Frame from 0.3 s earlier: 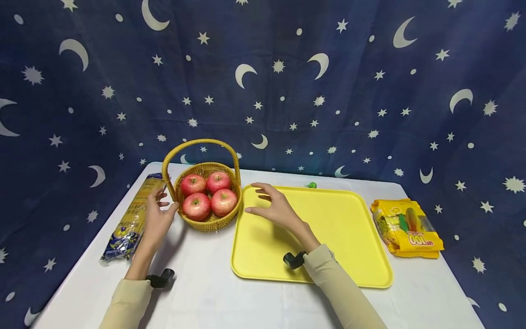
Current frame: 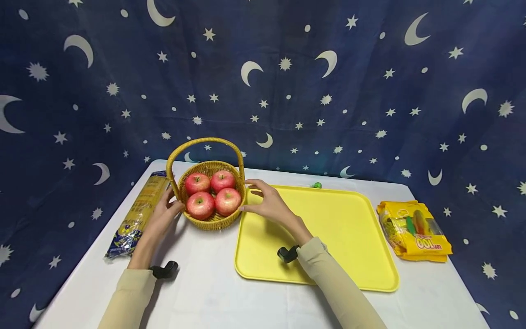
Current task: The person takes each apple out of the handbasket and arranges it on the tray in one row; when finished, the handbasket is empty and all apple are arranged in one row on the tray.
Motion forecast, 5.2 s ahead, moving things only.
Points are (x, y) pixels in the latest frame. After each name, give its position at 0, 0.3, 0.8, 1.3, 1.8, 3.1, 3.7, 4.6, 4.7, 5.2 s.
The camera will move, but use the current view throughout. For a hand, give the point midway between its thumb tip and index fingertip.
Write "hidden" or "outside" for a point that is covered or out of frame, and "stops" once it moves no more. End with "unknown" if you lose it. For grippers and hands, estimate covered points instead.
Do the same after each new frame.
red apple: (228, 201) (228, 201) (225, 202) (224, 201) (229, 194) (260, 198) (265, 202) stops
right hand: (242, 195) (229, 198) (222, 201) (224, 200) (226, 194) (256, 199) (264, 203) (263, 200) (260, 197) (227, 194)

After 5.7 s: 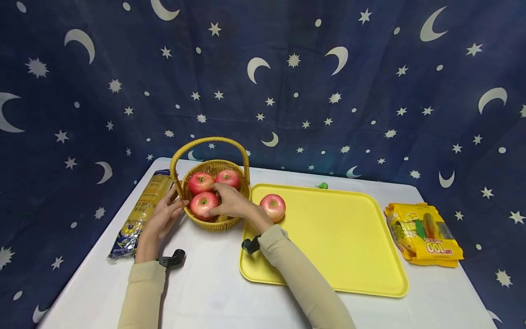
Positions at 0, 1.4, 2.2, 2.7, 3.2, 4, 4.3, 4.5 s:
red apple: (204, 206) (235, 198) (289, 196) (307, 204) (307, 211) stops
right hand: (207, 201) (232, 197) (288, 195) (306, 202) (306, 209) (303, 204) (288, 195) (273, 194)

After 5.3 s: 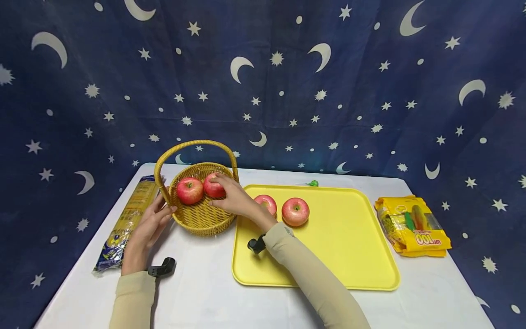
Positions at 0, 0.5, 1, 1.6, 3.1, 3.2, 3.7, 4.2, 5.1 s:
red apple: (215, 186) (213, 187) (212, 195) (212, 199) (293, 201) (299, 201) (327, 206) (329, 214) (329, 215)
right hand: (210, 193) (208, 189) (209, 196) (208, 199) (288, 201) (295, 201) (323, 206) (327, 213) (313, 199)

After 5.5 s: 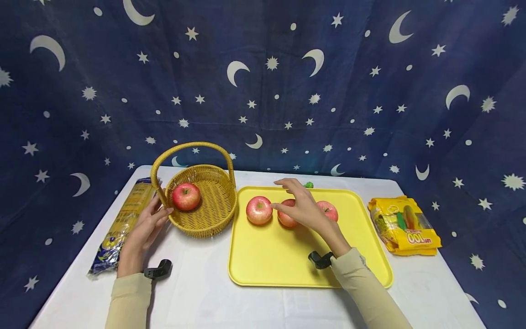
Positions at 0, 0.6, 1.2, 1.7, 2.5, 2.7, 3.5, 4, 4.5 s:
red apple: (186, 196) (186, 196) (186, 196) (184, 200) (201, 200) (210, 196) (270, 197) (308, 200) (342, 204)
right hand: (275, 196) (223, 195) (192, 194) (182, 201) (198, 200) (208, 196) (268, 197) (308, 200) (344, 203)

